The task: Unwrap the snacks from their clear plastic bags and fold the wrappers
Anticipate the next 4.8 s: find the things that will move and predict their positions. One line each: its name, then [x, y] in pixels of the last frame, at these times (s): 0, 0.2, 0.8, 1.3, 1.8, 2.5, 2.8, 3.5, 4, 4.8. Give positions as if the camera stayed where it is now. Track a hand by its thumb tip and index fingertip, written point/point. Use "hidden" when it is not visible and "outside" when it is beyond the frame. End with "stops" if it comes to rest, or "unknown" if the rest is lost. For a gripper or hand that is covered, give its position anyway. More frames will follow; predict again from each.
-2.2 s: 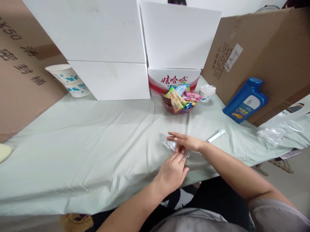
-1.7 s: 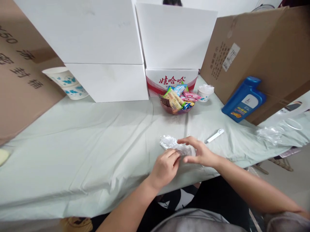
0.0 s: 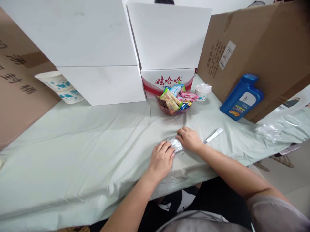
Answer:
crumpled clear plastic wrapper: [175, 144] [177, 144] [203, 79] [201, 83] [204, 84] hidden hidden hidden hidden hidden
red bowl of colorful snacks: [175, 102] [175, 102] [175, 102] [175, 102] [174, 101] [202, 100] [205, 94] [204, 85] [203, 80] [203, 80]
left hand: [172, 153]/[175, 150] [171, 154]/[175, 149] [169, 152]/[171, 147] [169, 155]/[171, 148] [170, 155]/[171, 148] [170, 153]/[172, 147] [171, 153]/[172, 147] [170, 155]/[172, 148] [178, 157]/[174, 149] [82, 100]/[81, 94]
right hand: [178, 136]/[178, 134] [178, 144]/[176, 139] [206, 84]/[203, 82] [200, 82]/[200, 80] [169, 110]/[163, 103] [207, 111]/[204, 103] [211, 103]/[208, 95] [202, 97]/[205, 94] [169, 109]/[168, 109] [127, 137]/[128, 141]

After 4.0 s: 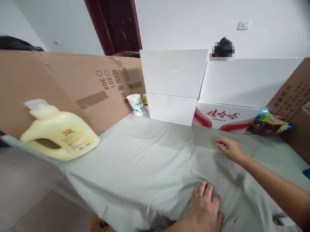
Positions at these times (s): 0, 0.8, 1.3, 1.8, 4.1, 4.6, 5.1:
white square bowl: hidden hidden hidden [142, 118] hidden [165, 158] [170, 156]
bunch of wrapped snack packets: [144, 101] [144, 101] [144, 101] [138, 110] [158, 139] [163, 143] [161, 148]
left hand: [225, 219]/[221, 202] [148, 114]/[149, 109] [152, 111]/[150, 109] [137, 119]/[138, 119] [195, 144]/[197, 135] [162, 150]/[166, 123] [159, 157]/[164, 132]
right hand: [218, 144]/[215, 143] [171, 158]/[170, 162] [171, 158]/[170, 162] [172, 157]/[171, 161] [175, 145]/[176, 141] [177, 142]/[178, 147] [172, 145]/[175, 146]

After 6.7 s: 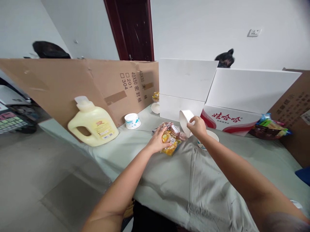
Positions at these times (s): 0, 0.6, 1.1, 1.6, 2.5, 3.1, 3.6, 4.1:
white utility knife: [296, 204] [296, 204] [296, 204] [296, 204] [296, 204] [279, 202] [271, 194] [264, 188]
white square bowl: [186, 122] [198, 124] [211, 128] [202, 133] [214, 139] stops
pink snack packet: [181, 135] [181, 135] [181, 135] [184, 133] [190, 128] [219, 180] [213, 180] [214, 180]
clear plastic wrapper sheet: hidden hidden hidden hidden [195, 127] [227, 180] [220, 177] [220, 175]
left hand: [171, 145]/[166, 127] [175, 143]/[170, 127] [178, 143]/[174, 127] [188, 136]/[188, 124] [193, 128]/[193, 125] [222, 183]/[229, 181] [215, 184]/[216, 164] [209, 166]/[207, 165]
right hand: [189, 124]/[190, 123] [199, 130]/[200, 129] [221, 131]/[224, 131] [214, 135]/[216, 135] [229, 147]/[231, 149] [282, 206]/[268, 196] [239, 184]/[226, 177] [232, 189]/[229, 172]

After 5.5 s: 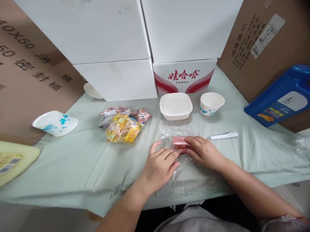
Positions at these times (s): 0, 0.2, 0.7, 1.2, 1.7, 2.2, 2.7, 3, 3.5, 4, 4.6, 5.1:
pink snack packet: [181, 144] [182, 146] [182, 139] [192, 127] [174, 102] [174, 105] stops
clear plastic wrapper sheet: [173, 150] [176, 154] [175, 156] [180, 151] [183, 153] [183, 155] [180, 154] [185, 164] [183, 154] [183, 152] [183, 151] [186, 151]
left hand: [176, 162]/[179, 158] [176, 166]/[174, 162] [174, 174]/[173, 158] [173, 177]/[174, 155] [171, 179]/[174, 156] [168, 184]/[174, 156] [165, 188]/[167, 183] [162, 181]/[162, 182] [159, 144]/[159, 138] [181, 165]/[185, 151] [177, 170]/[176, 145] [163, 169]/[163, 171]
right hand: [188, 149]/[184, 140] [187, 147]/[183, 139] [183, 143]/[179, 136] [188, 129]/[186, 125] [171, 98]/[173, 94] [191, 141]/[189, 132] [215, 178]/[215, 175] [217, 163]/[217, 165] [210, 147]/[210, 141] [210, 145]/[211, 139] [201, 172]/[194, 148] [217, 165]/[212, 163]

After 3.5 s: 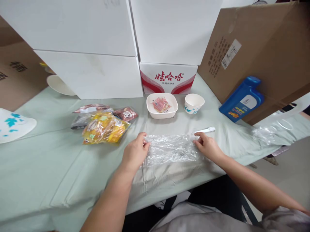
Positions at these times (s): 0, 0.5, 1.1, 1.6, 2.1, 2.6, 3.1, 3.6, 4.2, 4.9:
clear plastic wrapper sheet: [171, 150] [171, 148] [171, 147] [174, 146] [174, 144] [173, 147] [174, 147] [177, 150] [185, 150] [178, 146]
left hand: [147, 142]/[147, 136] [170, 159]/[173, 147] [166, 166]/[164, 142] [153, 166]/[153, 168] [149, 163]/[151, 165] [147, 146]/[148, 147] [161, 148]/[159, 138] [176, 165]/[173, 148] [183, 182]/[188, 170] [174, 161]/[179, 155]
right hand: [195, 141]/[194, 136] [194, 140]/[195, 134] [188, 164]/[181, 143] [201, 156]/[197, 155] [205, 150]/[202, 150] [199, 140]/[198, 140] [189, 155]/[186, 140] [203, 167]/[197, 151] [189, 146]/[187, 148] [172, 136]/[174, 136]

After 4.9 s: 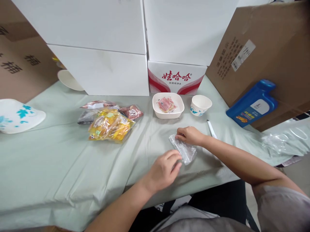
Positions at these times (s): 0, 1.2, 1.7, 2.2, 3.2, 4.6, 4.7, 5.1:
clear plastic wrapper sheet: [183, 148] [182, 156] [183, 153] [178, 148] [198, 101] hidden hidden hidden
wrapped white and yellow snack: hidden hidden hidden hidden hidden [161, 118] [173, 130] [182, 141]
left hand: [178, 164]/[183, 158] [178, 157]/[179, 153] [175, 159]/[183, 158] [171, 156]/[180, 152] [172, 153]/[177, 153] [169, 151]/[171, 150] [166, 150]/[168, 150] [174, 155]/[181, 146]
right hand: [176, 137]/[178, 137] [193, 180]/[184, 169] [193, 165]/[185, 166] [179, 143]/[177, 142] [201, 108]/[196, 106] [165, 113]/[162, 116] [175, 124]/[175, 127] [201, 128]/[202, 124]

